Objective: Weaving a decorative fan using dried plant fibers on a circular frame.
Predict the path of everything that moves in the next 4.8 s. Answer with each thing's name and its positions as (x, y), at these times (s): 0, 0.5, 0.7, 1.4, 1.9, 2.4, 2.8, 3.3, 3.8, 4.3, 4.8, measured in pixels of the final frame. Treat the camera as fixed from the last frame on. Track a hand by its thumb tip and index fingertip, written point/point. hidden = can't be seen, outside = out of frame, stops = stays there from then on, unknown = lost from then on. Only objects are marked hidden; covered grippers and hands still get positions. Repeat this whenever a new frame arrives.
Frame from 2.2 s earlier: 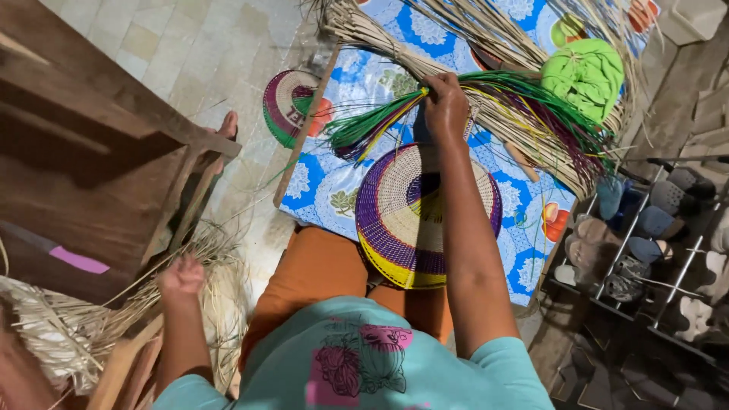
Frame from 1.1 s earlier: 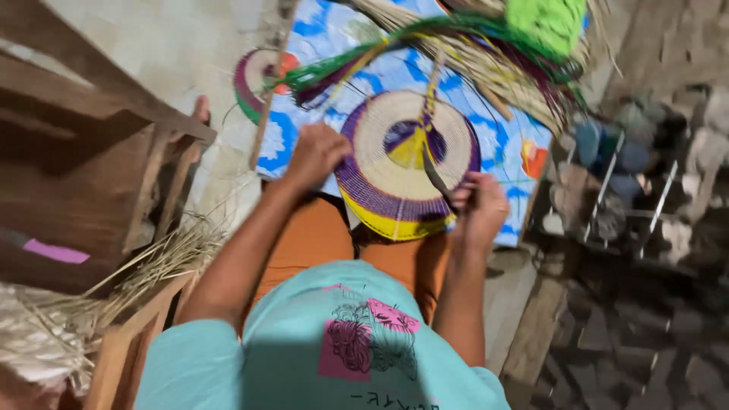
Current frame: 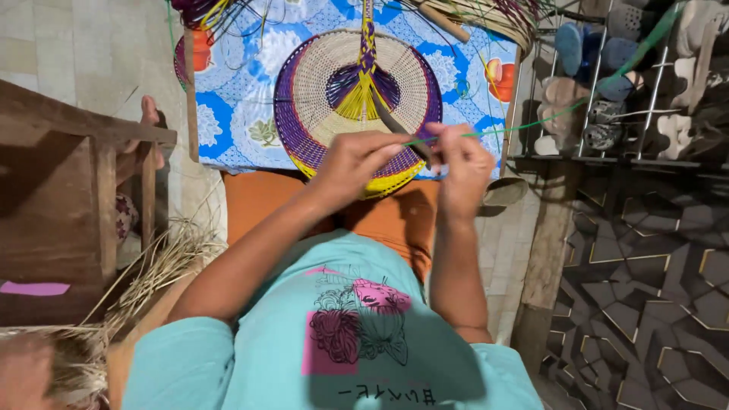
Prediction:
curved dark knife: (401, 133) (396, 127) (396, 129) (358, 150) (369, 153) (415, 146) (375, 146) (385, 150) (396, 148) (499, 140) (344, 178)
single green fiber strip: (427, 139) (345, 121) (340, 125) (347, 161) (351, 157) (326, 134) (372, 153) (345, 151) (308, 141) (135, 113) (329, 185)
left hand: (398, 147)/(407, 137) (339, 133)/(341, 125) (335, 133)/(333, 126) (348, 160)/(352, 157) (339, 156)/(344, 155) (239, 119)/(242, 117) (362, 153)/(366, 145) (315, 146)/(317, 146) (219, 124)/(218, 124) (137, 117)/(134, 115) (332, 181)/(326, 184)
right hand: (454, 126)/(438, 131) (398, 141)/(406, 119) (397, 142)/(402, 126) (352, 153)/(361, 179) (367, 151)/(374, 183) (414, 147)/(413, 181) (374, 150)/(381, 182) (386, 150)/(391, 186) (398, 150)/(400, 185) (489, 143)/(474, 178) (344, 184)/(338, 175)

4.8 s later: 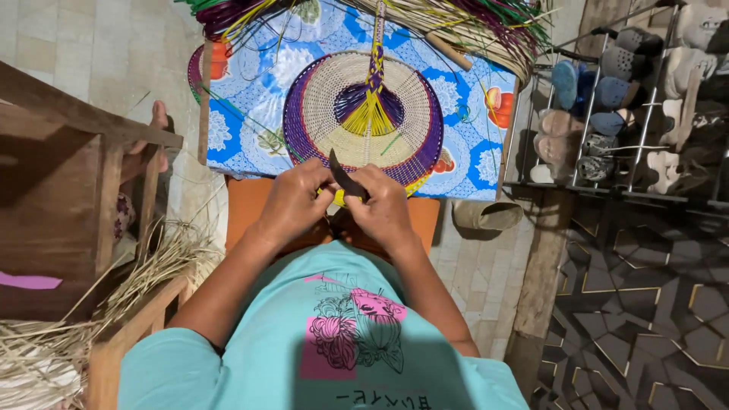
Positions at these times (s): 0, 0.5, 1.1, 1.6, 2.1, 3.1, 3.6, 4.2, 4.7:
curved dark knife: (349, 184) (377, 167) (455, 152) (372, 175) (363, 175) (373, 187) (347, 163) (419, 154) (372, 151)
single green fiber strip: (333, 190) (345, 191) (331, 174) (333, 143) (349, 181) (353, 153) (361, 176) (317, 150) (367, 169)
left hand: (336, 187)/(330, 189) (320, 193)/(321, 194) (226, 188)/(227, 187) (333, 150)/(330, 146) (343, 180)/(345, 176) (334, 155)/(335, 152) (342, 185)/(345, 185) (219, 131)/(219, 128) (363, 176)/(366, 170)
right hand: (347, 191)/(343, 181) (373, 177)/(376, 169) (455, 162)/(458, 161) (386, 180)/(382, 187) (354, 192)/(357, 190) (387, 187)/(385, 194) (345, 173)/(357, 199) (420, 156)/(418, 191) (371, 158)/(379, 190)

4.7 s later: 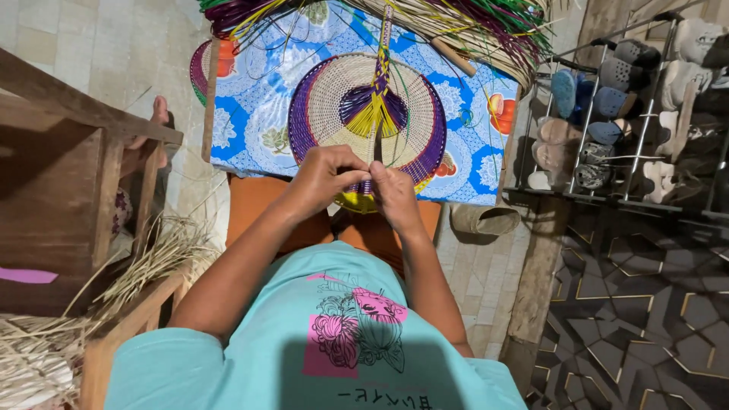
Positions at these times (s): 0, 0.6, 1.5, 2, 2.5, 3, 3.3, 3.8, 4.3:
curved dark knife: (377, 154) (419, 157) (411, 154) (429, 157) (387, 154) (396, 157) (441, 145) (384, 173) (391, 175)
single green fiber strip: (371, 171) (329, 153) (356, 161) (329, 146) (379, 167) (374, 173) (350, 166) (364, 180) (365, 195)
left hand: (368, 177)/(372, 172) (250, 137)/(248, 136) (317, 152)/(318, 152) (238, 126)/(237, 125) (377, 176)/(381, 168) (363, 178)/(360, 179) (341, 172)/(339, 173) (357, 182)/(360, 179) (364, 195)/(363, 190)
right hand: (376, 160)/(383, 192) (418, 160)/(415, 195) (412, 160)/(409, 193) (431, 159)/(424, 195) (384, 165)/(393, 196) (394, 164)/(397, 198) (429, 156)/(423, 182) (365, 184)/(369, 185) (369, 192)/(367, 190)

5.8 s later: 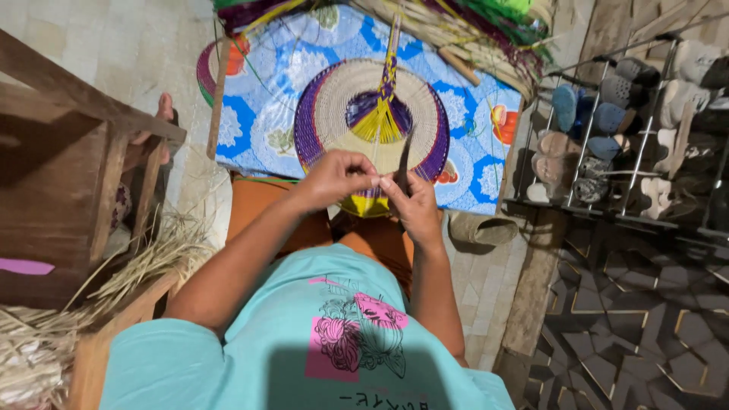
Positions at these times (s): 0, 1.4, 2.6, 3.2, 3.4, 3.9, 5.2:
curved dark knife: (402, 171) (390, 161) hidden (381, 157) (412, 155) (450, 161) (394, 166)
single green fiber strip: (379, 177) (410, 173) (291, 79) (372, 171) (364, 160) (361, 156) (384, 183)
left hand: (378, 183)/(377, 179) (386, 184)/(388, 183) (274, 98)/(273, 98) (367, 173)/(368, 167) (328, 153)/(330, 150) (280, 136)/(279, 133) (384, 188)/(385, 185)
right hand: (384, 181)/(383, 182) (389, 174)/(390, 201) (507, 218)/(493, 245) (378, 165)/(389, 198) (409, 163)/(409, 199) (444, 168)/(438, 209) (391, 175)/(401, 210)

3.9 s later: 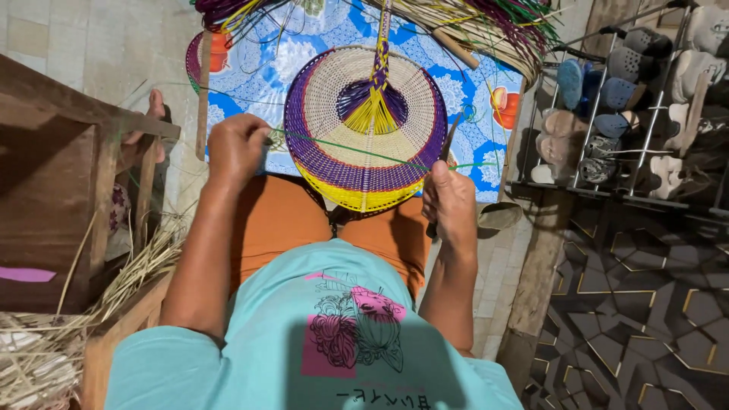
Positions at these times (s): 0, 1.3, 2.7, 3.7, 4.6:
curved dark knife: (445, 153) (388, 160) (386, 160) (391, 238) (391, 232)
single green fiber strip: (353, 150) (377, 178) (291, 153) (278, 226) (263, 215)
left hand: (270, 132)/(268, 128) (377, 185)/(379, 181) (373, 177)/(377, 173) (358, 194)/(355, 191) (361, 220)/(352, 222)
right hand: (440, 160)/(435, 203) (385, 170)/(397, 205) (386, 164)/(373, 194) (371, 201)/(372, 213) (363, 226)/(364, 225)

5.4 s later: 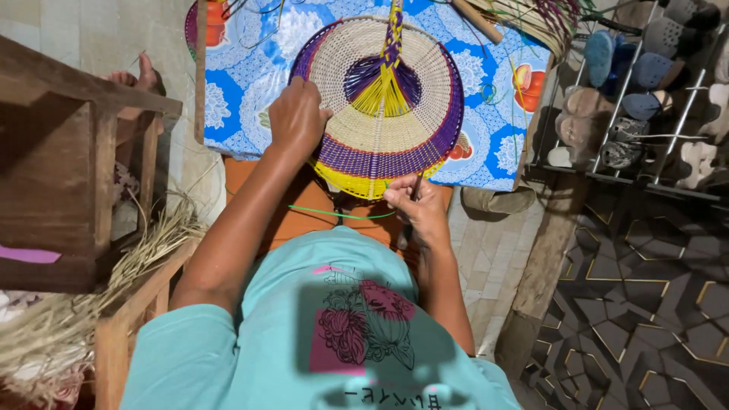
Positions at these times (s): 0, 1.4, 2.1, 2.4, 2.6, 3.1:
curved dark knife: (413, 196) (405, 186) (406, 170) (407, 173) (407, 174) (418, 171)
single green fiber strip: (339, 214) (342, 210) (344, 205) (348, 205) (354, 203) (368, 198)
left hand: (328, 116)/(313, 107) (366, 161)/(364, 139) (371, 169)/(369, 156) (372, 172)/(372, 162) (371, 172)/(375, 165) (374, 178)/(376, 175)
right hand: (386, 194)/(394, 187) (374, 178)/(379, 180) (363, 175)/(372, 176) (368, 175)/(377, 176) (369, 174)/(377, 175) (390, 171)/(386, 173)

